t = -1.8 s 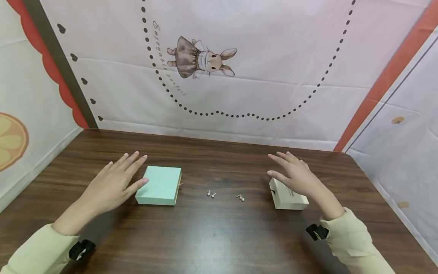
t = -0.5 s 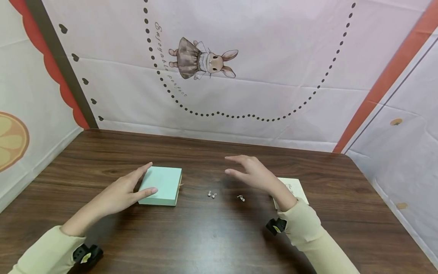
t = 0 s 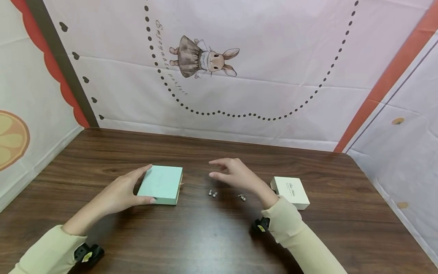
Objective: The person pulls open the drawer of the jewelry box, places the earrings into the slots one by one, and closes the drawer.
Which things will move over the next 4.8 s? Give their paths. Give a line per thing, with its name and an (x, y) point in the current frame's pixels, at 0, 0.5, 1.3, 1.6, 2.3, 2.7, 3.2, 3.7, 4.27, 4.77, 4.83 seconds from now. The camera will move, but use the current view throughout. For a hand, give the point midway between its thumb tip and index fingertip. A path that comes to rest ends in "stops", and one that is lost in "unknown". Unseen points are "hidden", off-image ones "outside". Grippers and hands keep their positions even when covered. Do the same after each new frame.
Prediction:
right hand: (206, 169) (192, 175) (177, 186) (177, 186) (177, 188) (178, 187) (179, 187) (180, 188) (184, 188) (188, 189) (188, 189)

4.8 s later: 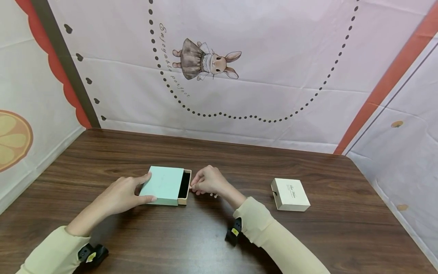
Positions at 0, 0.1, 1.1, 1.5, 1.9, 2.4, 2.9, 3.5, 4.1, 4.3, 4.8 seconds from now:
right hand: (190, 190) (190, 190) (196, 189) (197, 190) (198, 190) (198, 189) (200, 190) (201, 190) (205, 185) (209, 184) (213, 190)

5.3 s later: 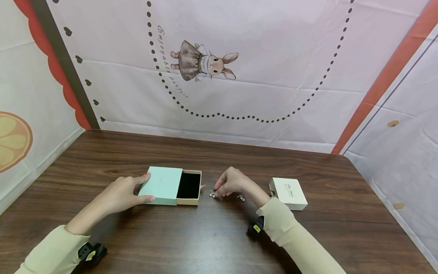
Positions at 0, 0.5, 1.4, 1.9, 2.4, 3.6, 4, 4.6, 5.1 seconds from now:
small pearl earring: (214, 196) (215, 195) (214, 193) (216, 189) (216, 187) (208, 178) (203, 175) (194, 177) (190, 178)
right hand: (212, 194) (212, 195) (213, 193) (214, 191) (212, 188) (203, 180) (198, 178) (189, 180) (184, 182)

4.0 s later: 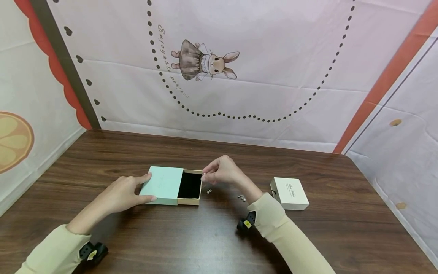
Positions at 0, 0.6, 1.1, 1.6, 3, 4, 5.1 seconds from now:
small pearl earring: (204, 175) (195, 177) (191, 178) (189, 179) (184, 185) (187, 189) hidden
right hand: (199, 178) (190, 180) (185, 182) (182, 182) (180, 187) (183, 189) unknown

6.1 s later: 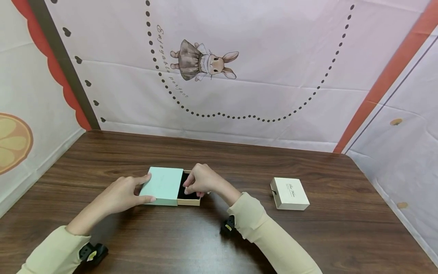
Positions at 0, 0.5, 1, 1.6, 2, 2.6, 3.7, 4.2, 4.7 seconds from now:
right hand: (182, 192) (180, 191) (181, 192) (184, 184) (194, 179) (205, 179) (205, 193) stops

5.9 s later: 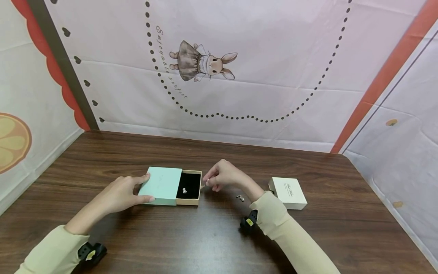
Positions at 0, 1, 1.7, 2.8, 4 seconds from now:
small pearl earring: (206, 182) (195, 179) (192, 179) (188, 180) (189, 181)
right hand: (203, 184) (192, 182) (187, 183) stops

